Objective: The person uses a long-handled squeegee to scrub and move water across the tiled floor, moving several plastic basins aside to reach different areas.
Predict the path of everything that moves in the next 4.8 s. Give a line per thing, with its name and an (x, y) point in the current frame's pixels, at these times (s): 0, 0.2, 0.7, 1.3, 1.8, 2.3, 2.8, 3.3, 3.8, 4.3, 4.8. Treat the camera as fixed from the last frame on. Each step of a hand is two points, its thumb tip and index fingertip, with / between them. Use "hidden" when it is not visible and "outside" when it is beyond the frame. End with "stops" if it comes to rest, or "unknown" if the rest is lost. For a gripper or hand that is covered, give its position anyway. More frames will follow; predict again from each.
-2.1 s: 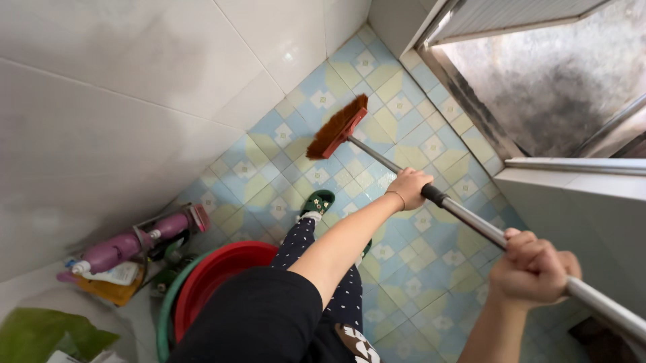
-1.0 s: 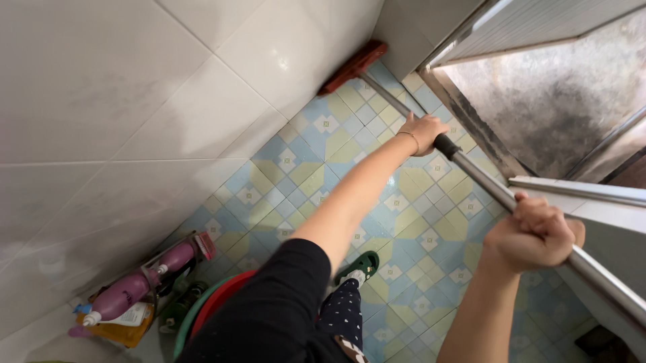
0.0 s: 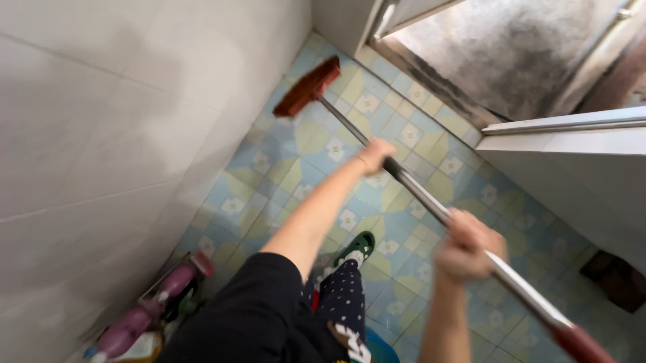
long-handled red scrub broom with metal pole: (394, 168) (472, 234) (396, 185) (485, 352) outside outside outside outside (369, 203) (463, 278) (430, 202)
left hand: (387, 167)/(392, 163) (457, 223)/(466, 220) (377, 177)/(386, 174) (459, 329)/(466, 324) outside outside outside outside (353, 193)/(361, 186) (445, 262)/(452, 258) (411, 192)/(420, 188)
right hand: (483, 237)/(471, 255) (595, 332)/(568, 338) (467, 261)/(461, 268) outside outside outside outside outside (412, 258)/(406, 262) (512, 362)/outside (494, 255)/(491, 260)

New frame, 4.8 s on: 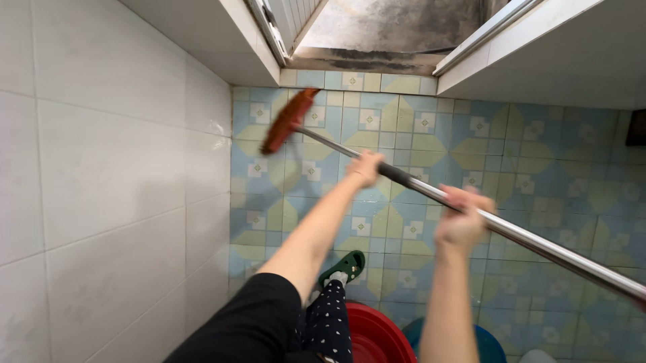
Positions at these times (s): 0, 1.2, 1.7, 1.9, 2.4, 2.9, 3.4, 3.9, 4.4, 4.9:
long-handled red scrub broom with metal pole: (395, 174) (473, 217) (336, 204) (384, 215) (432, 244) (384, 211) (568, 290) (425, 205) (567, 241) (451, 186)
left hand: (381, 171)/(387, 164) (457, 213)/(460, 204) (335, 199)/(336, 194) (378, 206)/(379, 202) (416, 233)/(420, 227) (368, 205)/(370, 200) (529, 271)/(534, 264) (397, 197)/(400, 193) (527, 229)/(531, 222) (423, 186)/(427, 179)
right hand: (473, 195)/(471, 203) (563, 266)/(559, 287) (399, 224)/(399, 236) (453, 246)/(452, 261) (523, 293)/(524, 309) (459, 241)/(459, 248) outside (503, 236)/(504, 241) outside (543, 214)/(544, 219)

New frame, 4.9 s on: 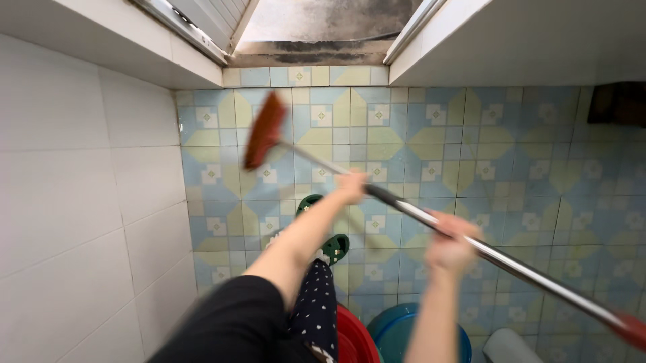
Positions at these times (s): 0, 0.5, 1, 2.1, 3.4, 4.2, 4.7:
long-handled red scrub broom with metal pole: (382, 195) (499, 212) (342, 187) (249, 157) (361, 166) (457, 248) (336, 216)
left hand: (364, 190)/(368, 183) (476, 207)/(479, 198) (330, 185)/(333, 177) (252, 157)/(254, 151) (348, 165)/(349, 158) (441, 242)/(446, 237) (323, 213)/(328, 203)
right hand: (456, 229)/(456, 234) (608, 274)/(609, 286) (408, 206)/(406, 214) (287, 148)/(292, 158) (431, 169)/(433, 180) (530, 305)/(523, 327) (385, 252)/(385, 258)

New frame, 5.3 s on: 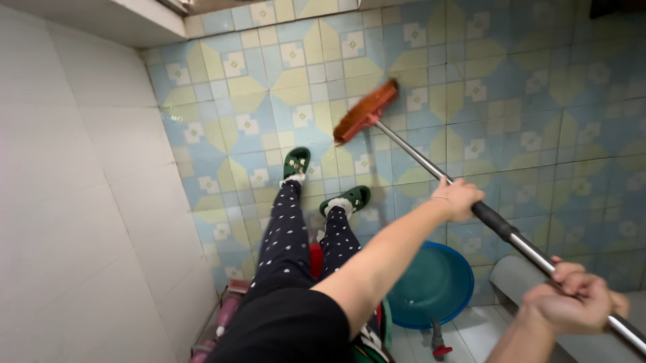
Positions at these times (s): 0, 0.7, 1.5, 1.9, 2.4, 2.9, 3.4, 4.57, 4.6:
long-handled red scrub broom with metal pole: (493, 220) (500, 245) (442, 217) (421, 217) (318, 186) (355, 205) (344, 207) (455, 275) (471, 280)
left hand: (470, 211)/(475, 204) (476, 237)/(481, 231) (431, 212)/(432, 204) (398, 212)/(406, 206) (321, 179)/(321, 175) (345, 196)/(350, 192) (344, 198)/(344, 191) (434, 265)/(444, 259) (450, 271)/(458, 265)
right hand: (589, 281)/(584, 292) (590, 314)/(581, 327) (508, 257)/(504, 265) (494, 264)/(487, 275) (365, 210)/(368, 217) (410, 238)/(413, 249) (391, 244)/(393, 255) (523, 326)/(518, 339) (539, 336)/(534, 351)

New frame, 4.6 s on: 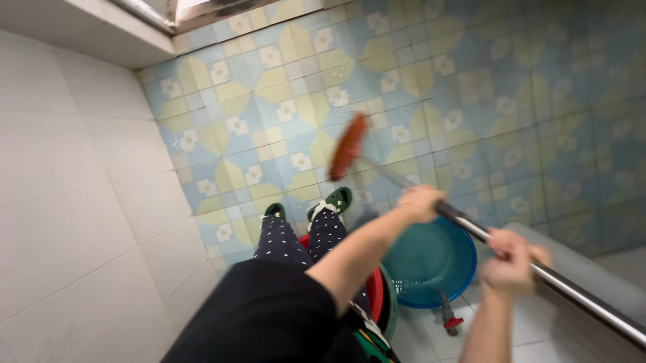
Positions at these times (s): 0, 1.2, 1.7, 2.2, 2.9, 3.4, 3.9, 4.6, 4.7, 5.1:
long-handled red scrub broom with metal pole: (448, 211) (318, 188) (214, 199) (242, 176) (234, 207) (277, 184) (234, 194) (392, 169) (371, 160) (285, 140)
left hand: (431, 213)/(439, 206) (308, 187)/(314, 183) (231, 200)/(230, 196) (254, 175)/(255, 169) (244, 202)/(248, 199) (283, 185)/(288, 179) (251, 194)/(248, 186) (392, 172)/(399, 162) (371, 164)/(376, 155) (293, 146)/(293, 133)
right hand: (511, 239)/(508, 254) (361, 192)/(362, 201) (215, 186)/(221, 193) (244, 166)/(253, 179) (248, 199)/(252, 206) (297, 187)/(297, 195) (245, 187)/(244, 193) (440, 187)/(437, 200) (417, 176)/(413, 188) (335, 148)/(332, 149)

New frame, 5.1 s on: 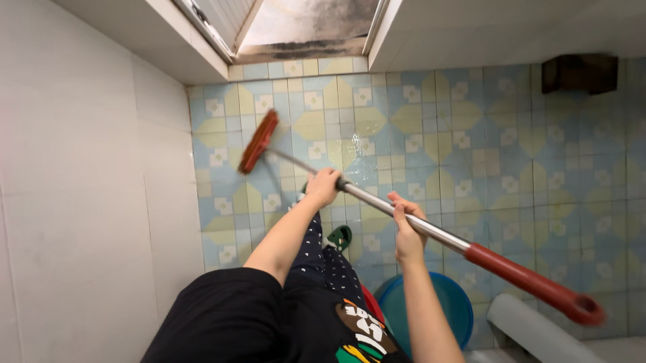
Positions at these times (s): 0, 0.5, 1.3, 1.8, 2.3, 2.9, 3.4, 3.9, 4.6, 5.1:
long-handled red scrub broom with metal pole: (342, 184) (415, 140) (416, 138) (451, 134) (471, 135) (393, 171) (500, 239) (442, 181) (563, 272) (440, 193)
left hand: (340, 189)/(342, 177) (408, 150)/(415, 143) (406, 149)/(411, 143) (441, 148)/(443, 141) (453, 148)/(463, 143) (383, 175)/(389, 172) (483, 248)/(491, 242) (415, 182)/(422, 180) (537, 271)/(538, 266) (428, 197)/(430, 186)
right hand: (399, 203)/(395, 202) (507, 174)/(495, 181) (507, 155)/(509, 164) (535, 168)/(533, 180) (548, 165)/(546, 177) (458, 219)/(456, 232) (563, 328)/(552, 342) (518, 231)/(513, 242) outside (507, 220)/(506, 232)

